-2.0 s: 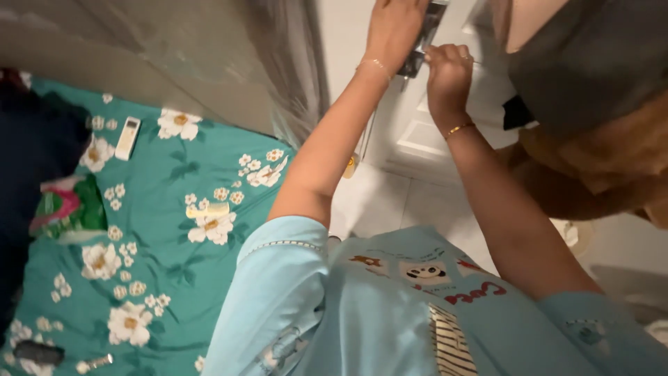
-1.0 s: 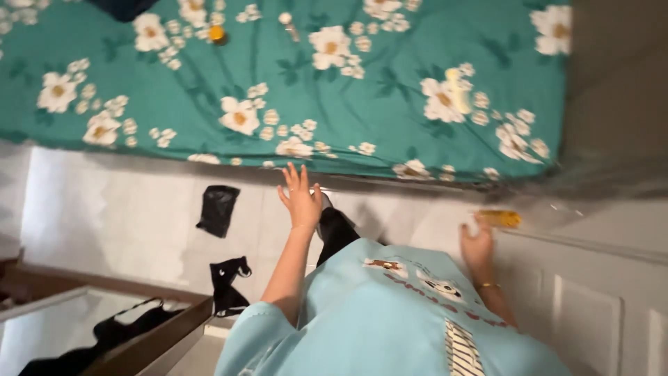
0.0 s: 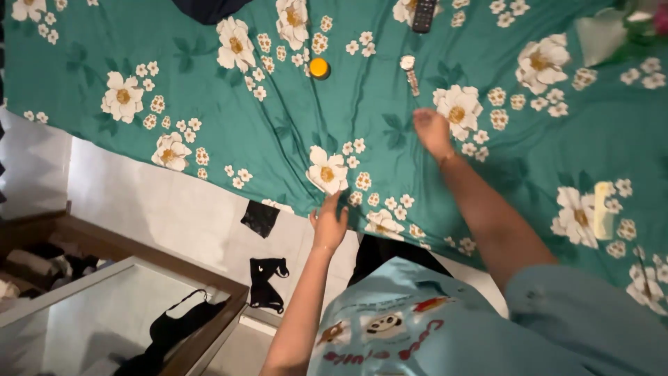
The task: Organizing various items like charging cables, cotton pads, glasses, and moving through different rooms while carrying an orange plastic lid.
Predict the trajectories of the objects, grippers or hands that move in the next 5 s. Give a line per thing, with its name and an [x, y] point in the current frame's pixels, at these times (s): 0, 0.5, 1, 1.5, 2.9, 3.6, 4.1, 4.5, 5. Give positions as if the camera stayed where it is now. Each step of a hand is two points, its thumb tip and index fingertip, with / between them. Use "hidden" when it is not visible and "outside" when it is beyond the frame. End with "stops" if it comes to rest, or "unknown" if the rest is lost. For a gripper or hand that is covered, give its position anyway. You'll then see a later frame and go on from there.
silver wristwatch: [410, 73] [415, 78] [365, 192] [303, 356] outside stops
black remote control: [424, 15] [424, 15] [424, 15] [424, 15] [424, 15] [424, 15] [424, 15] [424, 15] outside
round orange plastic lid: [318, 68] [318, 68] [318, 68] [318, 68] [318, 68] [318, 68] [318, 68] [328, 64] [331, 90]
left hand: [346, 209]/[338, 191] [352, 210]/[344, 196] [346, 230]/[334, 220] [294, 354]/[298, 342] outside [309, 241]/[313, 235] [335, 95]/[328, 75] [330, 77]/[324, 55] [344, 113]/[316, 81]
right hand: [414, 123]/[415, 114] [415, 91]/[422, 89] [359, 192]/[366, 196] outside/[308, 369] outside [376, 212]/[375, 208] [395, 162]/[403, 152] [395, 165]/[404, 152] [425, 18]/[450, 13]

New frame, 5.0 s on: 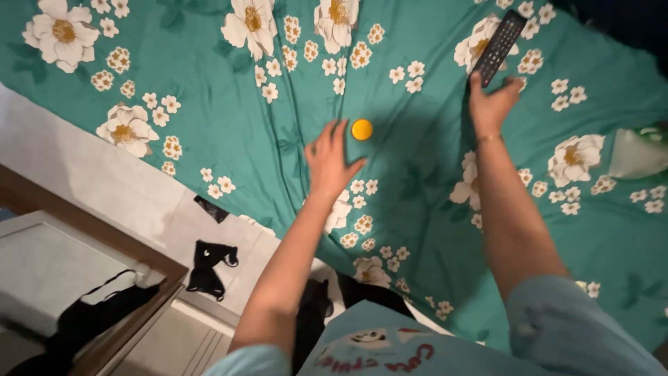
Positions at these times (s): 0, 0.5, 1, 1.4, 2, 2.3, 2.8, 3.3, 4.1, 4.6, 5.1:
black remote control: [497, 48] [435, 150] [220, 343] outside outside outside outside stops
round orange plastic lid: [361, 129] [361, 129] [361, 129] [361, 129] [361, 129] [361, 129] [361, 129] [361, 129] [361, 129] [328, 134] [312, 137]
left hand: [363, 167]/[343, 124] [316, 255]/[299, 237] outside/[230, 347] outside outside outside outside outside [260, 234]/[266, 227] [274, 141]/[281, 145] [284, 148]/[288, 153]
right hand: [472, 77]/[499, 83] [411, 167]/[434, 168] [246, 368]/[227, 354] outside outside outside outside outside [317, 204]/[330, 184] [312, 156]/[336, 129] [298, 148]/[324, 137]

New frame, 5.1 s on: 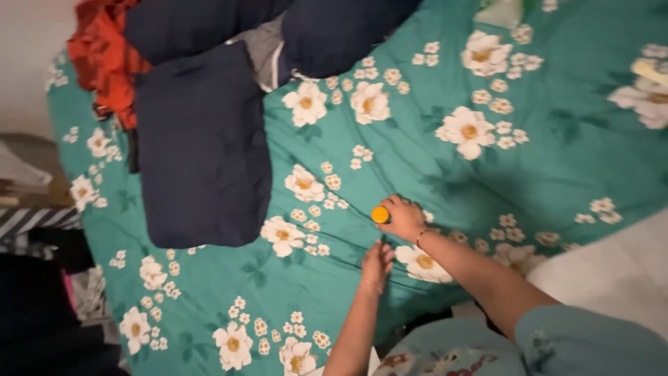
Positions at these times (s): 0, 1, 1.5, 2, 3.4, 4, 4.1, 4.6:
round orange plastic lid: [380, 215] outside outside outside outside outside outside hidden
left hand: [378, 239]/[385, 240] outside outside outside outside outside outside unknown
right hand: [380, 226]/[382, 206] outside outside outside outside unknown

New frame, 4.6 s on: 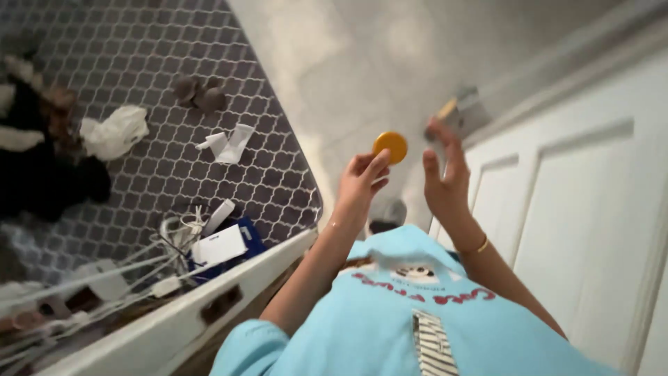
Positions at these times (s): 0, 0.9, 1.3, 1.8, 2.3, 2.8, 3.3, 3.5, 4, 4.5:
round orange plastic lid: [390, 147] outside outside outside outside outside outside outside outside outside
left hand: [381, 158]/[379, 159] outside outside outside outside outside outside outside outside outside
right hand: [423, 152]/[433, 126] outside outside outside outside outside outside outside outside outside

